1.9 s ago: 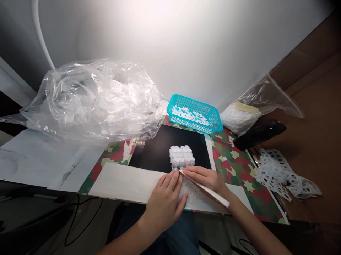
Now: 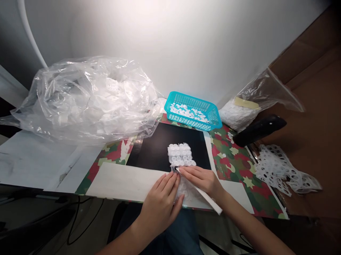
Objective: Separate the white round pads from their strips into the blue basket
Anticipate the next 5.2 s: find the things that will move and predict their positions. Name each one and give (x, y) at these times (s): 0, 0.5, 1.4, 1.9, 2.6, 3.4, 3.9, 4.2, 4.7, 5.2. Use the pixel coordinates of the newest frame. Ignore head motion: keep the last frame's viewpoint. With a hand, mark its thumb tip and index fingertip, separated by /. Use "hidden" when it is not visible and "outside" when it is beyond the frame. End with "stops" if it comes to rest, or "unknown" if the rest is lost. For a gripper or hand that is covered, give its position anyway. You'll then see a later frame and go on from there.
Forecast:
white craft knife: (199, 190) (215, 184) (216, 178) (218, 186) (225, 180) (225, 184) (217, 187) (217, 181) (226, 186) (222, 187)
left hand: (182, 196)/(183, 177) (187, 195)/(185, 175) (192, 196)/(188, 175) (195, 191)/(189, 173) (194, 190)/(190, 174) (199, 192)/(194, 170) (197, 191)/(196, 170) (198, 193)/(196, 170) (193, 184)/(195, 170) (200, 192)/(195, 172)
right hand: (188, 179)/(179, 170) (199, 178)/(191, 174) (199, 174)/(192, 171) (206, 180)/(196, 175) (207, 173)/(200, 171) (211, 178)/(202, 173) (207, 177)/(197, 169) (206, 172)/(196, 167) (212, 178)/(204, 172) (210, 181)/(201, 174)

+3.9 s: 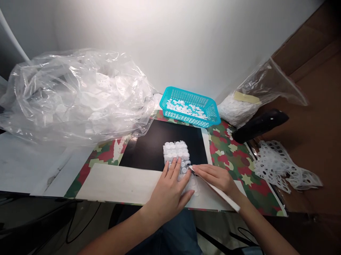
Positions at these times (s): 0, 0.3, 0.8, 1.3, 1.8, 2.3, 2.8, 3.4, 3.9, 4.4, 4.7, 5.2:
white craft knife: (214, 188) (214, 181) (224, 185) (219, 187) (218, 186) (212, 193) (208, 194) (212, 189) (203, 188) (201, 189) (198, 191) (207, 186)
left hand: (193, 191)/(192, 170) (194, 194)/(193, 170) (189, 184)/(191, 169) (196, 193)/(192, 171) (194, 195)/(192, 170) (189, 210)/(189, 177) (185, 203)/(188, 177) (187, 205)/(188, 177) stops
right hand: (204, 177)/(193, 169) (202, 172)/(192, 166) (209, 177)/(200, 172) (207, 181)/(197, 173) (204, 177)/(195, 171) (202, 183)/(191, 175) (198, 183)/(187, 174) (197, 180)/(186, 173) (191, 181)/(180, 173) (188, 178)/(177, 173) (187, 177)/(177, 171) (188, 177)/(180, 171)

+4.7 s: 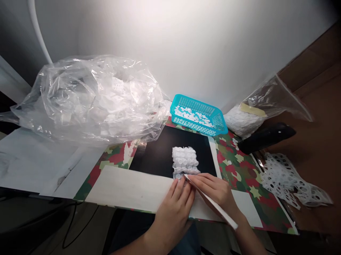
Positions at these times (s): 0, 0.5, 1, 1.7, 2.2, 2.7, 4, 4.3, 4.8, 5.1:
white craft knife: (210, 200) (220, 196) (208, 199) (209, 194) (224, 197) (212, 195) (216, 202) (211, 201) (231, 200) (227, 201)
left hand: (195, 216)/(195, 187) (196, 216)/(195, 187) (197, 216)/(194, 189) (197, 216)/(195, 187) (203, 224)/(197, 181) (193, 217)/(190, 185) (193, 217)/(191, 185) (193, 215)/(191, 184) (194, 215)/(193, 182) (195, 213)/(193, 178)
right hand: (198, 185)/(188, 179) (200, 185)/(192, 178) (194, 187)/(185, 180) (196, 182)/(186, 175) (206, 185)/(199, 178) (198, 186)/(188, 181) (202, 190)/(192, 182) (199, 184)/(190, 176) (210, 188)/(202, 181) (210, 189)/(201, 182)

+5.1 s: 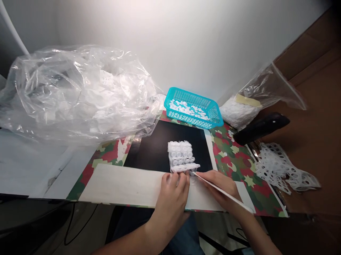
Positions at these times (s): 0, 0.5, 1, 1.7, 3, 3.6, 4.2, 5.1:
white craft knife: (222, 191) (216, 196) (223, 190) (231, 194) (233, 192) (235, 193) (226, 171) (224, 191)
left hand: (192, 204)/(189, 172) (192, 205)/(189, 174) (193, 206)/(190, 174) (192, 207)/(195, 175) (192, 205)/(194, 176) (204, 197)/(196, 169) (203, 195)/(196, 167) (200, 189)/(195, 163)
right hand: (206, 181)/(197, 175) (203, 182)/(194, 174) (205, 179)/(196, 173) (213, 184)/(203, 177) (213, 181)/(205, 174) (214, 180)/(207, 173) (211, 161)/(205, 156) (211, 180)/(202, 172)

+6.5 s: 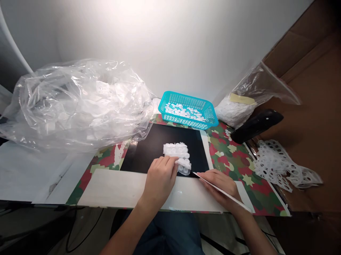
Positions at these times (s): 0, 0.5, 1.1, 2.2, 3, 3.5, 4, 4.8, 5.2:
white craft knife: (221, 191) (211, 167) (190, 155) (189, 154) (196, 152) (218, 174) (214, 179) (205, 181) (214, 177)
left hand: (176, 165)/(179, 162) (174, 166)/(175, 155) (166, 166)/(166, 164) (167, 164)/(169, 160) (187, 175)/(186, 164) (187, 182)/(188, 165) (186, 183)/(188, 166) stops
right hand: (206, 181)/(197, 176) (195, 156)/(190, 153) (176, 152)/(179, 148) (178, 148)/(181, 146) (179, 150)/(182, 146) (202, 160)/(198, 151) (197, 170)/(189, 166) (195, 169)/(185, 162) (195, 169)/(190, 167)

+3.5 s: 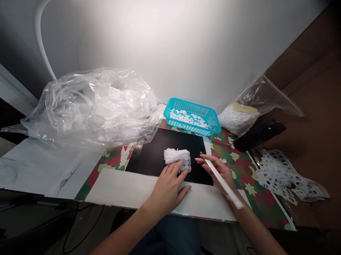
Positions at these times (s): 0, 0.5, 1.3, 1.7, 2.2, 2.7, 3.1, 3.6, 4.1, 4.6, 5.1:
white craft knife: (221, 180) (216, 184) (207, 186) (216, 182) (215, 188) (208, 187) (204, 188) (210, 182) (201, 182) (193, 183) (197, 185)
left hand: (190, 186)/(191, 170) (189, 187)/(191, 170) (188, 187)/(191, 170) (188, 188)/(190, 171) (185, 189)/(186, 171) (186, 192)/(186, 173) (186, 192)/(185, 173) (182, 192)/(184, 169) (174, 182)/(179, 171) (173, 182)/(178, 173) (173, 185)/(177, 175)
right hand: (205, 165)/(201, 156) (199, 175)/(192, 170) (197, 174)/(188, 166) (198, 174)/(192, 171) (199, 177)/(194, 168) (195, 181)/(186, 174) (195, 180)/(185, 171) (194, 174)/(186, 169) (187, 176)/(178, 171) (184, 174)/(173, 170) (185, 178)/(174, 173)

